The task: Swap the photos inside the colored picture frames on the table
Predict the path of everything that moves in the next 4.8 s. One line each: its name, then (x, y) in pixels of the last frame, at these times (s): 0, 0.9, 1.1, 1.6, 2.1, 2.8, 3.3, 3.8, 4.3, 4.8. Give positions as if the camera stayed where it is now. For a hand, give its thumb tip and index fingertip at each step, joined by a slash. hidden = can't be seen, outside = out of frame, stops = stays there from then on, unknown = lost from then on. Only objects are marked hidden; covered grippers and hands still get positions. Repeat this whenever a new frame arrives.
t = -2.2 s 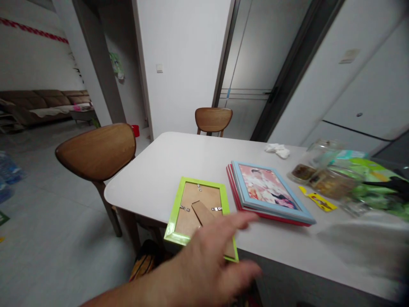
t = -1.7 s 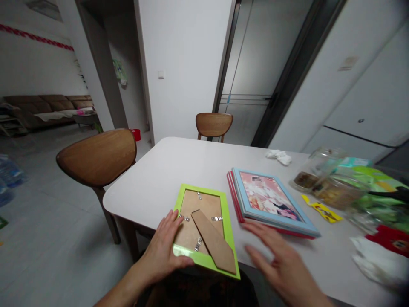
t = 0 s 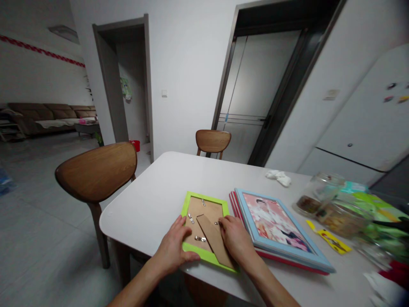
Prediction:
green picture frame: (206, 229) (207, 227) (207, 228) (206, 225) (208, 227) (207, 226) (213, 242) (209, 226) (214, 228) (213, 230)
brown backing board with stand: (206, 227) (206, 227) (206, 227) (206, 227) (208, 225) (207, 223) (202, 215) (170, 220) (156, 218) (149, 221)
photo of a woman with cream reverse: hidden hidden hidden hidden hidden hidden hidden (210, 225) (210, 225) (206, 211)
left hand: (198, 262)/(193, 235) (197, 259)/(190, 243) (197, 260)/(190, 242) (198, 258)/(190, 241) (199, 256)/(190, 242) (198, 257)/(193, 228) (191, 223)/(185, 207) (153, 214)/(153, 207) (147, 212)/(147, 203) (221, 239)/(230, 219)
right hand: (224, 225)/(219, 225) (225, 215)/(221, 218) (213, 208)/(210, 206) (204, 202)/(202, 199) (226, 204)/(232, 197) (210, 231)/(210, 222) (212, 226)/(209, 210) (220, 223)/(223, 214) (233, 226)/(236, 212) (225, 219)/(235, 204)

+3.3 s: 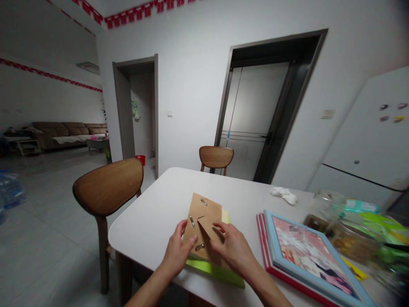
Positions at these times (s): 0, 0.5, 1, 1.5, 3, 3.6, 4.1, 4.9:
green picture frame: (216, 258) (213, 243) (218, 245) (215, 245) (216, 253) stops
brown backing board with stand: (204, 229) (176, 233) (163, 231) (157, 232) (157, 232) (157, 232) (157, 232) (160, 229)
photo of a woman with cream reverse: hidden (214, 240) (214, 240) (209, 225) (184, 229) (221, 244) (216, 244) (215, 246)
left hand: (195, 237)/(190, 222) (159, 228)/(159, 221) (154, 226)/(154, 216) (222, 252)/(230, 233) (181, 249)/(192, 231) (197, 246)/(189, 227) (205, 278)/(206, 254) (149, 258)/(149, 236)
right hand: (215, 241)/(212, 225) (224, 240)/(226, 231) (236, 243)/(239, 229) (227, 233)/(236, 220) (197, 224)/(192, 225) (233, 240)/(226, 231) (231, 236)/(223, 230) (163, 252)/(167, 239)

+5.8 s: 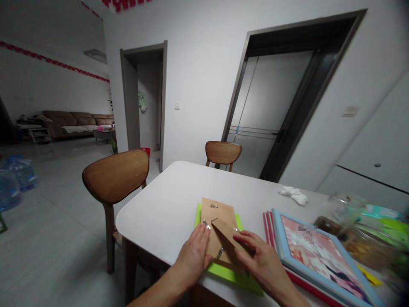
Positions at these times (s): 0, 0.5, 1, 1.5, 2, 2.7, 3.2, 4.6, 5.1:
green picture frame: (225, 251) (219, 239) (214, 233) (216, 238) (216, 237) (213, 237) (214, 235) (345, 251) (319, 239)
photo of a woman with cream reverse: hidden hidden hidden hidden hidden hidden hidden (332, 247) (300, 232)
stack of blue and red picture frames: (318, 256) (318, 256) (318, 256) (318, 256) (318, 256) (318, 256) (318, 256) (336, 273) (313, 253)
left hand: (206, 258)/(211, 229) (216, 277)/(211, 247) (210, 275)/(210, 253) (208, 274)/(209, 258) (207, 272)/(208, 257) (206, 272)/(207, 258) (204, 274)/(207, 245) (298, 255)/(295, 241) (277, 241)/(269, 230)
right hand: (237, 246)/(232, 237) (229, 262)/(224, 250) (215, 268)/(209, 254) (231, 237)/(228, 233) (223, 236)/(218, 229) (207, 222)/(202, 219) (210, 210)/(211, 212) (362, 255)/(352, 245) (325, 256)/(315, 245)

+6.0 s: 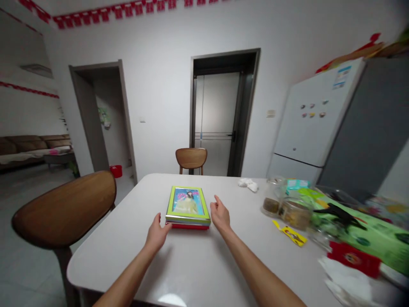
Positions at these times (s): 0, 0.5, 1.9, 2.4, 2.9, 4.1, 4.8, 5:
green picture frame: (188, 204) (188, 204) (191, 213) (191, 262) (189, 277) (191, 267) (190, 263) (191, 264)
brown backing board with stand: hidden hidden hidden (188, 263) (187, 277) (188, 265) (188, 261) (188, 261)
left hand: (174, 221)/(168, 210) (186, 204)/(173, 177) (188, 250)/(187, 232) outside/(210, 297) outside (168, 270)/(167, 244) stops
right hand: (208, 201)/(209, 194) (184, 204)/(191, 178) unknown

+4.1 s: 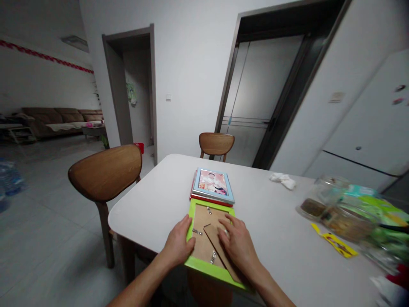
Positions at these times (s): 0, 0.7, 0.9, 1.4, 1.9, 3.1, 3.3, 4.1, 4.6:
green picture frame: (215, 242) (214, 238) (215, 239) (214, 239) (214, 242) (216, 251) (216, 251) (225, 242) (225, 242)
brown backing board with stand: (213, 240) (213, 237) (213, 237) (213, 237) (213, 237) (209, 228) (194, 225) (159, 225) (159, 225)
photo of a woman with cream reverse: hidden hidden hidden hidden hidden hidden (223, 245) (219, 234) (195, 222)
left hand: (191, 239)/(191, 218) (190, 238)/(191, 218) (190, 239)/(191, 218) (190, 239)/(191, 219) (190, 239)/(192, 219) (195, 223)/(196, 223) (178, 214)/(178, 221) (203, 245)/(198, 216) (184, 223)/(188, 207)
right hand: (220, 228)/(217, 222) (197, 223)/(197, 226) (204, 231)/(201, 228) (211, 259)/(207, 260) (211, 211)/(209, 211) (210, 225)/(208, 218) (217, 223)/(217, 216) (238, 227)/(245, 212) (244, 228)/(248, 215)

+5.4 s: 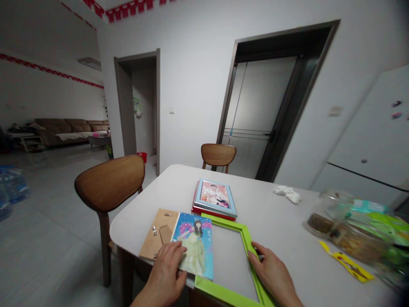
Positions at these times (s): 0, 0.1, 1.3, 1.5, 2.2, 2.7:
photo of a woman with cream reverse: (194, 244) (193, 244) (237, 257) (230, 254) stops
left hand: (179, 272)/(187, 251) (181, 275)/(190, 252) (210, 281)/(211, 251) (215, 294)/(215, 259) (217, 301)/(215, 259) (224, 305)/(216, 270)
right hand: (251, 250)/(252, 242) (250, 250)/(251, 242) (250, 244)/(238, 231) (244, 240)/(234, 229) (241, 236)/(235, 233) (237, 239)/(241, 244)

